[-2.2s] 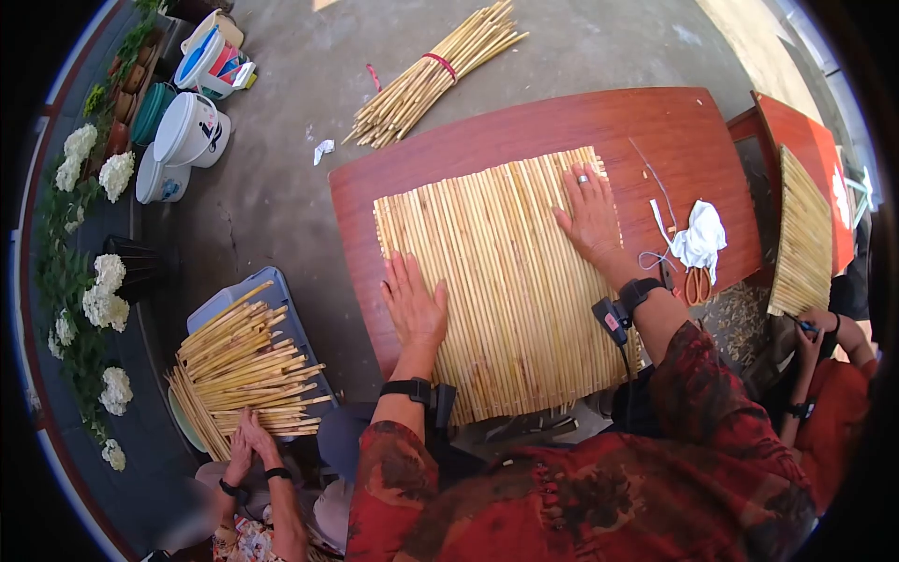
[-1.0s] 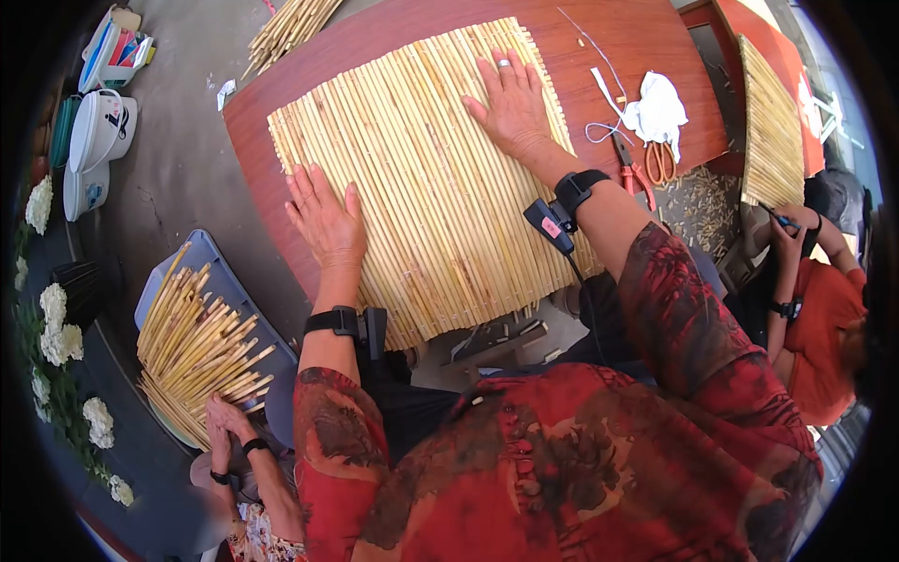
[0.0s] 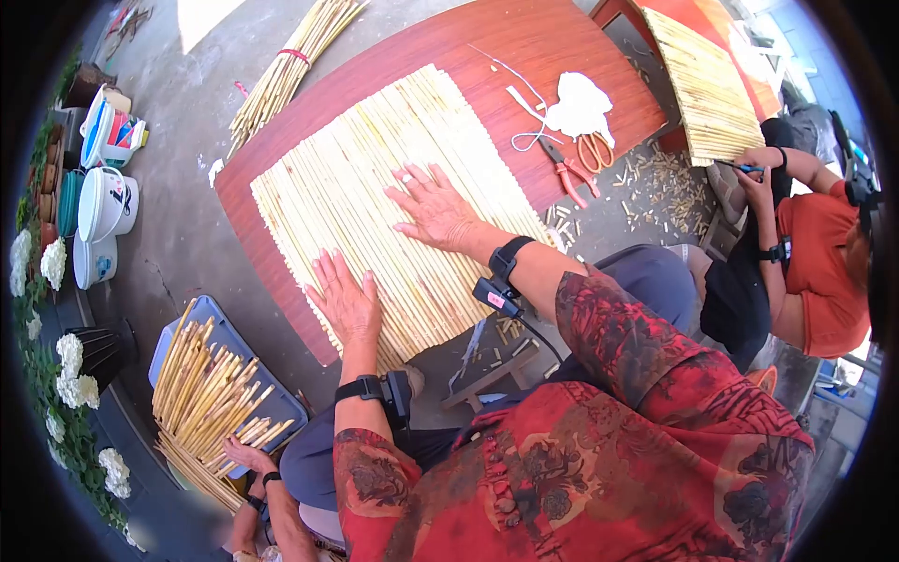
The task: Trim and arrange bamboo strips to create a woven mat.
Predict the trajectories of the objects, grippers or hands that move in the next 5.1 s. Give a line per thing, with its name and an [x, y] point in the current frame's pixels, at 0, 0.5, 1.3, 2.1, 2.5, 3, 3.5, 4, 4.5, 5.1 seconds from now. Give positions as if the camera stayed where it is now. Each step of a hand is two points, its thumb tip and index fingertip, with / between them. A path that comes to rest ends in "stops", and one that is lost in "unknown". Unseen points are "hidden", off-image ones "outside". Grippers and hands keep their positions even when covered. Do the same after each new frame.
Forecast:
right hand: [390, 231]/[383, 192] [390, 231]/[384, 190] [391, 232]/[383, 191] [415, 249]/[404, 212] [418, 251]/[407, 214] [478, 222]/[479, 187] [551, 210]/[553, 192] [448, 279]/[443, 242] [452, 290]/[444, 254] [437, 202]/[433, 165]

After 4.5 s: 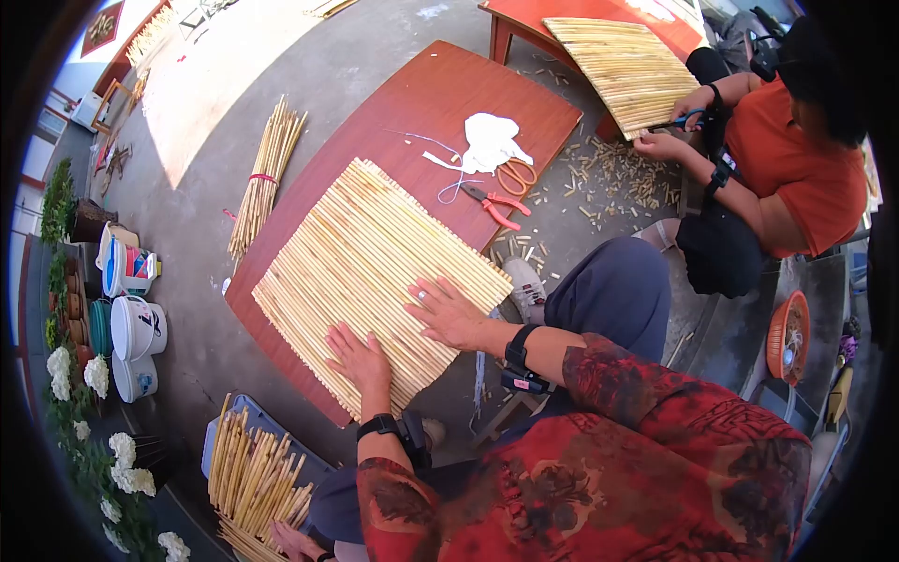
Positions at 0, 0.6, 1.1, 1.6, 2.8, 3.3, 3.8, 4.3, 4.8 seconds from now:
woven bamboo mat: [374, 282] [374, 282] [374, 282] [374, 282] [374, 282] [374, 291] [362, 313] stops
right hand: [428, 337]/[412, 309] [397, 269]/[386, 240] [397, 270]/[387, 242] [397, 271]/[386, 244] [468, 264]/[469, 234] [485, 281]/[490, 266] [476, 328]/[491, 336] [465, 365]/[477, 367] [469, 370]/[484, 365]

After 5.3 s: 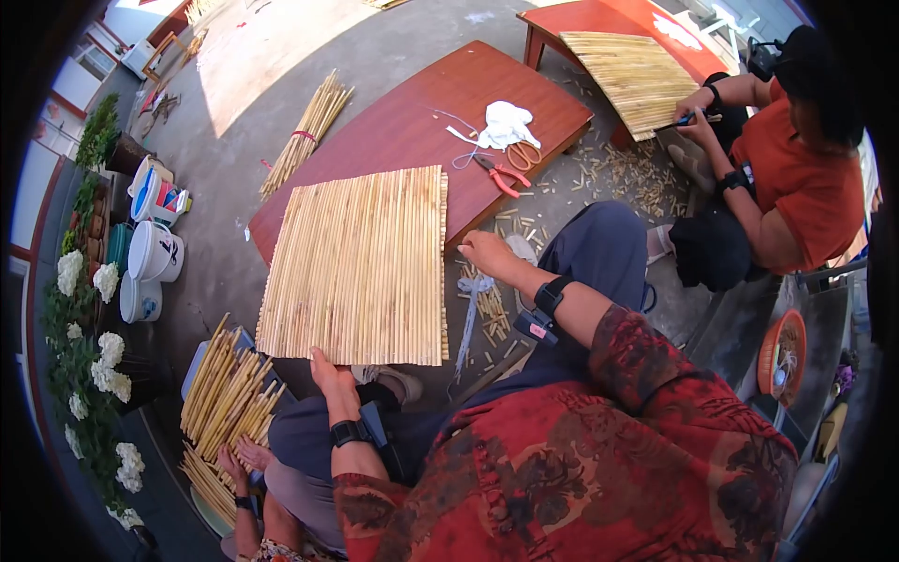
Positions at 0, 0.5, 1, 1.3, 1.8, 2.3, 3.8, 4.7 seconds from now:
woven bamboo mat: [358, 268] [365, 285] [371, 263] [380, 237] [371, 247] [373, 248] [371, 232] [363, 243]
blue-handled scissors: [649, 299] [649, 299] [649, 299] [649, 299] [649, 299] [649, 299] [649, 299] [619, 294]
left hand: [307, 345]/[313, 338] [270, 322]/[281, 316] [275, 273]/[277, 273] [328, 287]/[336, 285] [392, 320]/[399, 315] [390, 314]/[402, 312] [430, 313]/[431, 309] [432, 326]/[434, 325]
right hand: [463, 242]/[469, 242] [481, 204]/[489, 206] [477, 235]/[481, 248] [475, 240]/[472, 251] [465, 275]/[466, 284] [406, 271]/[395, 250] [621, 333]/[623, 329] [624, 305]/[620, 294]

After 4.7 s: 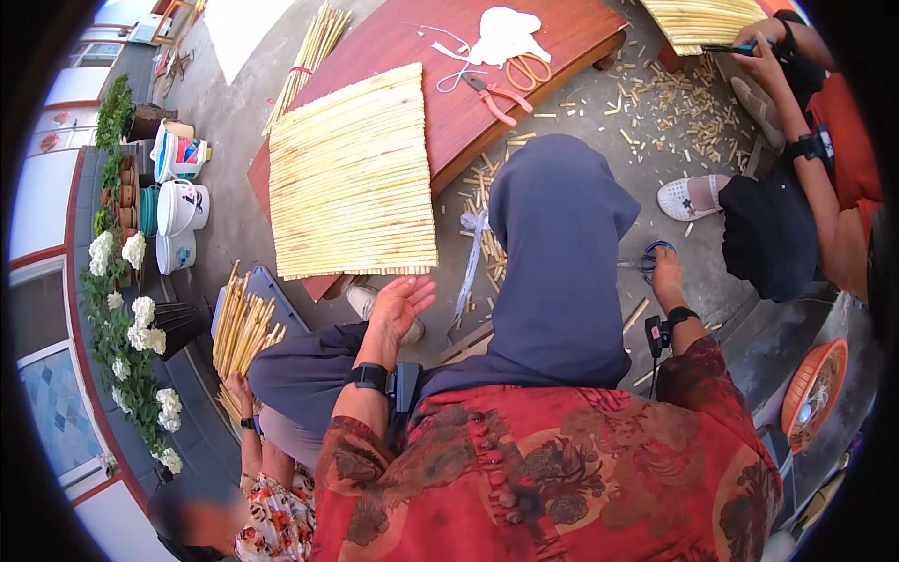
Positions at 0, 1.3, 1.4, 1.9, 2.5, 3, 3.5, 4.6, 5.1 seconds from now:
blue-handled scissors: [643, 264] [646, 237] [529, 269] [486, 276] [469, 266] [455, 263] [461, 262] [441, 264] [447, 265]
left hand: [412, 278]/[418, 274] [418, 282]/[427, 278] [419, 283]/[430, 280] [428, 291]/[440, 291] [428, 280]/[441, 279] [427, 277]/[439, 274] [416, 279]/[430, 276] [412, 270]/[417, 269] [413, 271]/[419, 270]
right hand: [659, 267]/[657, 252] [580, 282]/[599, 216] [497, 328]/[513, 259] [465, 299]/[490, 272] [461, 283]/[478, 274] [440, 278]/[466, 276] [451, 277]/[471, 269] [426, 282]/[450, 275] [440, 280]/[454, 267]

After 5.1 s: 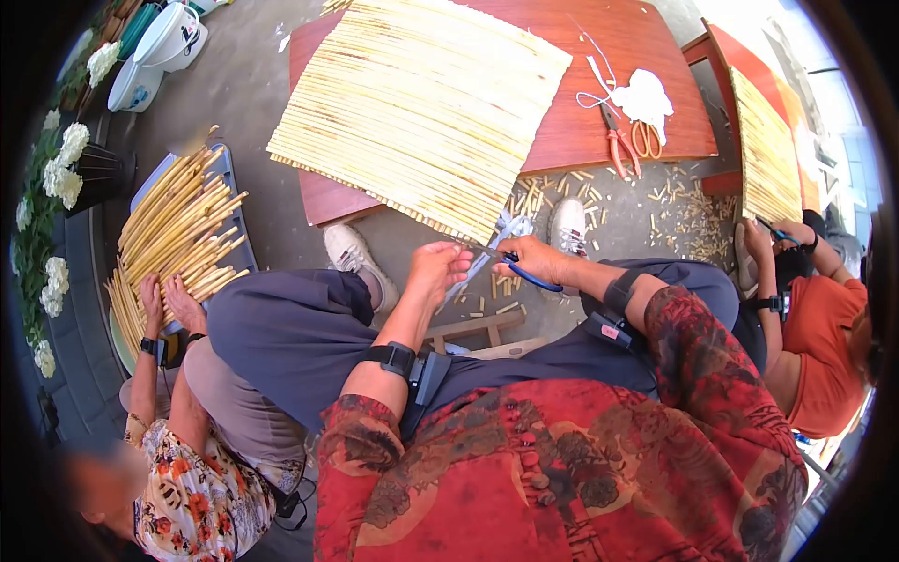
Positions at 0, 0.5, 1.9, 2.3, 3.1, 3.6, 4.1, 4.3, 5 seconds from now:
blue-handled scissors: [503, 259] [497, 253] [494, 253] [491, 251] [507, 272] [545, 273] [508, 257] [502, 251] [500, 248]
left hand: [460, 247]/[463, 248] [461, 247]/[463, 248] [458, 254]/[464, 254] [458, 254]/[465, 254] [460, 286]/[464, 293] [434, 246]/[437, 245] [429, 249]/[437, 245] [433, 255]/[441, 249] unknown
right hand: [496, 272]/[502, 263] [486, 270]/[488, 262] [478, 259]/[486, 267] [478, 258]/[496, 271] [501, 295]/[512, 273] [534, 300]/[544, 271] [500, 280]/[504, 254] [493, 278]/[499, 246] [488, 268]/[499, 239]

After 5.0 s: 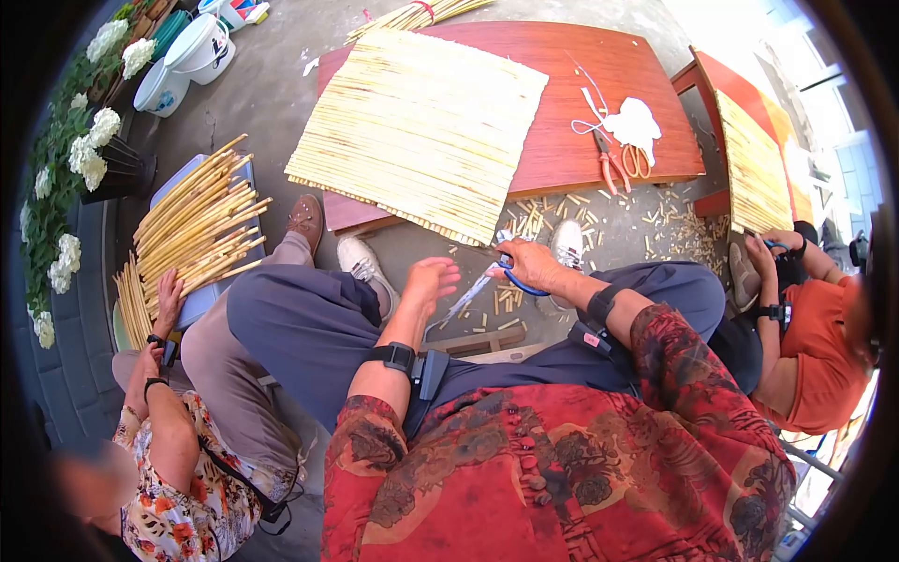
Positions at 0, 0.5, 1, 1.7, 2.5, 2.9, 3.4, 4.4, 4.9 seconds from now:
blue-handled scissors: [501, 259] [501, 258] [517, 270] [511, 271] [511, 261] [509, 263] [514, 275] [498, 260] [499, 258]
right hand: [490, 276]/[500, 251] [503, 284]/[512, 261] [510, 287]/[517, 262] [510, 295]/[510, 266] [503, 283]/[509, 253] [500, 279]/[508, 260] [511, 296]/[520, 275] [488, 265]/[506, 279] [485, 268]/[504, 278]

